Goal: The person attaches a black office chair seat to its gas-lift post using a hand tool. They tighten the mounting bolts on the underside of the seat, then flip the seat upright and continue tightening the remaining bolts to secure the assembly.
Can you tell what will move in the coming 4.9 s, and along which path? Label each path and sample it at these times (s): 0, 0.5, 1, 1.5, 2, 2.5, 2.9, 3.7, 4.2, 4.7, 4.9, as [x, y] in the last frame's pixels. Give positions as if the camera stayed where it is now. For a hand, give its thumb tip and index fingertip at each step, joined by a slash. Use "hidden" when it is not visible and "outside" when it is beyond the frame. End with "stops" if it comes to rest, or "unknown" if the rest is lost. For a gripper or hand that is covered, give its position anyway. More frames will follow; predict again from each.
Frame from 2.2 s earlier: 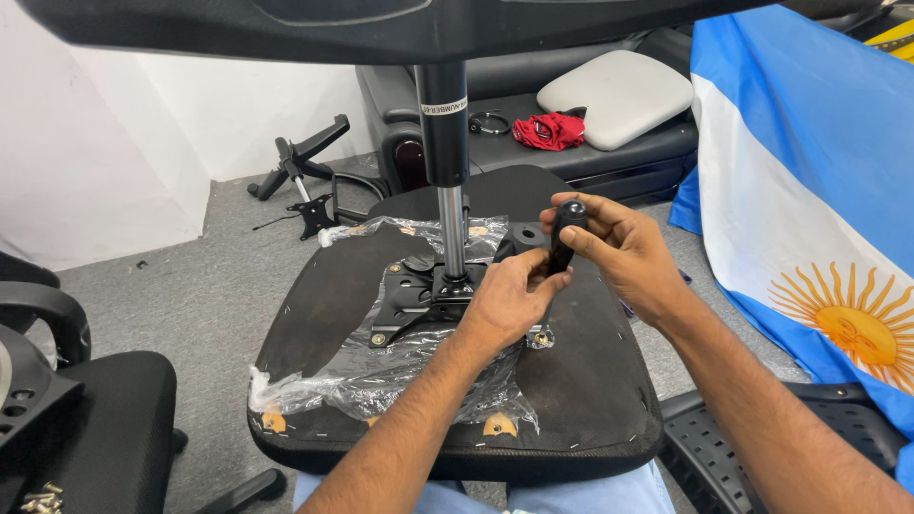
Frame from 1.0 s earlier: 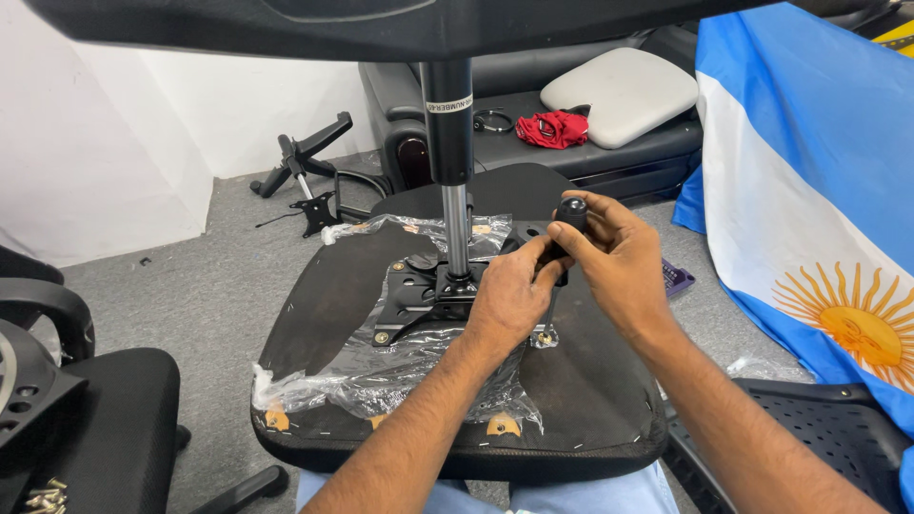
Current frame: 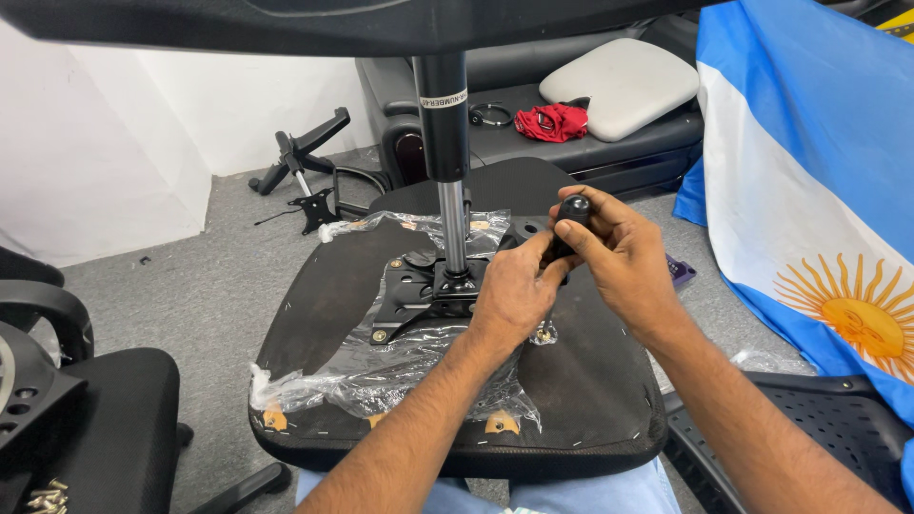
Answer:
black office chair seat with gas-lift post: [454, 337] [454, 337] [454, 337] [454, 337] [454, 337] [454, 337] [450, 338] [493, 321] stops
black-handled screwdriver: [561, 251] [568, 257] [559, 254] [558, 254] [557, 255] [610, 296] [701, 449] [734, 352] [710, 310] [580, 408] [591, 395]
left hand: [568, 261]/[561, 259] [566, 264]/[574, 253] [570, 262]/[569, 250] [570, 266]/[567, 262] [568, 269]/[563, 258] [380, 273]/[367, 253] [308, 288]/[291, 310] [341, 319]/[336, 350] [347, 317]/[327, 298] [338, 278]/[329, 270] [335, 281]/[316, 275]
right hand: [564, 226]/[562, 194] [567, 226]/[576, 197] [564, 232]/[559, 194] [560, 236]/[559, 203] [549, 237]/[553, 196] [575, 304]/[598, 304] [618, 383]/[646, 417] [659, 302]/[670, 297] [666, 305]/[708, 301] [535, 398]/[563, 347] [549, 385]/[567, 339]

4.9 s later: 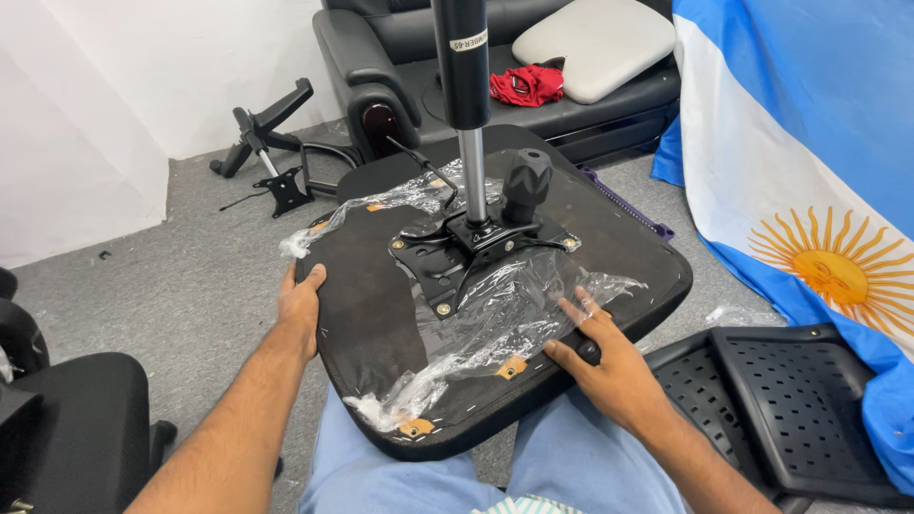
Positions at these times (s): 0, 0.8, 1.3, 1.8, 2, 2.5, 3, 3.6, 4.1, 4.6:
black office chair seat with gas-lift post: [488, 287] [467, 283] [470, 284] [466, 292] [465, 289] [488, 286] [483, 284] [483, 292] stops
black-handled screwdriver: [590, 353] [646, 352] [650, 417] [653, 408] [667, 367] [696, 347] [695, 370] [726, 368] [582, 230] [610, 288]
left hand: [321, 263]/[300, 259] [336, 315]/[291, 325] [306, 252]/[288, 258] [310, 285]/[301, 315] [317, 301]/[310, 331] [353, 324]/[325, 361] [346, 304]/[343, 320] [343, 321]/[321, 318] [407, 256]/[389, 240] [454, 270]/[445, 251]
right hand: [549, 347]/[563, 301] [586, 271]/[633, 236] [569, 326]/[607, 303] [584, 328]/[609, 286] [602, 300]/[629, 258] [619, 264]/[633, 260] [627, 288]/[633, 320] [630, 282]/[639, 261] [552, 240]/[575, 188] [519, 264]/[524, 259]

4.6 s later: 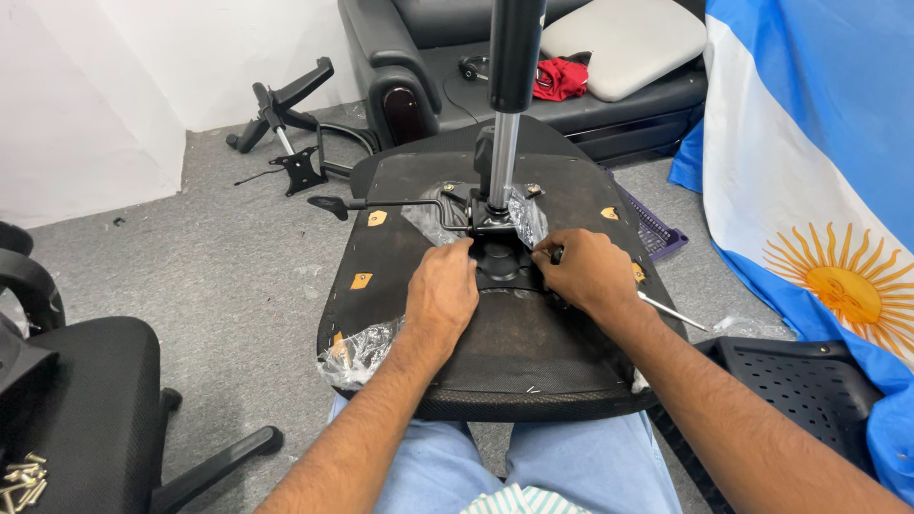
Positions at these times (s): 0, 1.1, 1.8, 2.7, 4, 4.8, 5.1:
black-handled screwdriver: [628, 290] [586, 254] [594, 265] [631, 282] [613, 228] [616, 231] [621, 225]
left hand: [472, 258]/[464, 238] [445, 234]/[442, 238] [462, 231]/[450, 237] [520, 269]/[534, 247] [514, 256]/[522, 223] [520, 266]/[527, 241] [521, 267]/[530, 239]
right hand: [538, 259]/[542, 254] [536, 237]/[537, 241] [540, 246]/[540, 252] [564, 248]/[552, 237] [652, 196]/[637, 209] [637, 209]/[649, 210] [648, 210]/[673, 206]

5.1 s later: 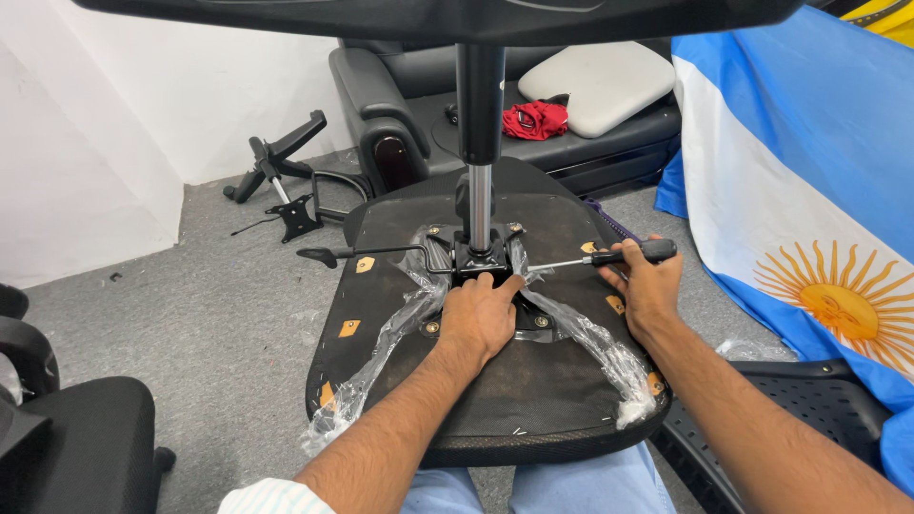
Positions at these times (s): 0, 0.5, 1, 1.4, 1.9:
black-handled screwdriver: [606, 258] [590, 259] [577, 253] [580, 256] [619, 254]
left hand: [509, 305]/[517, 277] [488, 292]/[486, 268] [489, 293]/[486, 294] [500, 293]/[499, 277] [512, 306]/[521, 285]
right hand: [629, 243]/[653, 238] [601, 243]/[597, 253] [581, 242]/[578, 249] [582, 242]/[581, 248] [638, 239]/[669, 242]

